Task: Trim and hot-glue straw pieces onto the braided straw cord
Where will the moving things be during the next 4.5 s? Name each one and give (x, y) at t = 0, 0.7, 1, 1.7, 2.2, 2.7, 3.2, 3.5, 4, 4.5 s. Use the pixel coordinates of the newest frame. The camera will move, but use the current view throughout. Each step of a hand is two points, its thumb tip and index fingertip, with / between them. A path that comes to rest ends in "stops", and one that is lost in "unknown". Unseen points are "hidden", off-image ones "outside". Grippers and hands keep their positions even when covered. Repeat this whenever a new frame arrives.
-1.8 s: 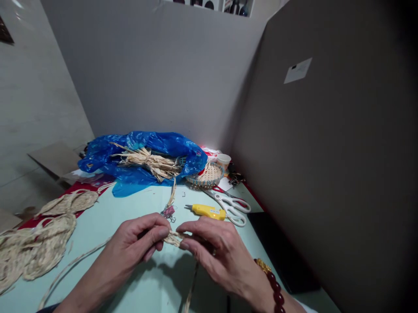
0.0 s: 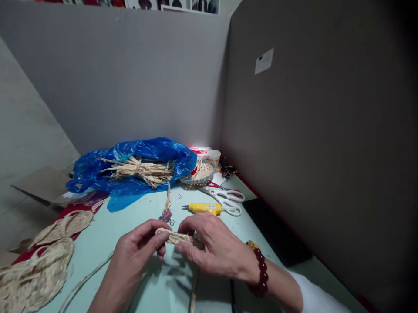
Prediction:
braided straw cord: (174, 237) (176, 247) (174, 240) (180, 244) (176, 248) (171, 260) (179, 259) (183, 260) (155, 231) (136, 233)
left hand: (171, 228)/(171, 233) (174, 230)/(169, 231) (172, 228)/(170, 231) (172, 233)/(173, 234) (169, 232)/(168, 238) (176, 243)/(168, 251) (182, 246)/(178, 252) unknown
right hand: (176, 247)/(179, 238) (180, 253)/(179, 263) (175, 248)/(173, 247) (199, 202)/(199, 211) (191, 256)/(200, 249) (193, 238)/(191, 236) (186, 228)/(173, 220) (183, 234)/(172, 221) (208, 229)/(223, 229) (215, 215)/(217, 217)

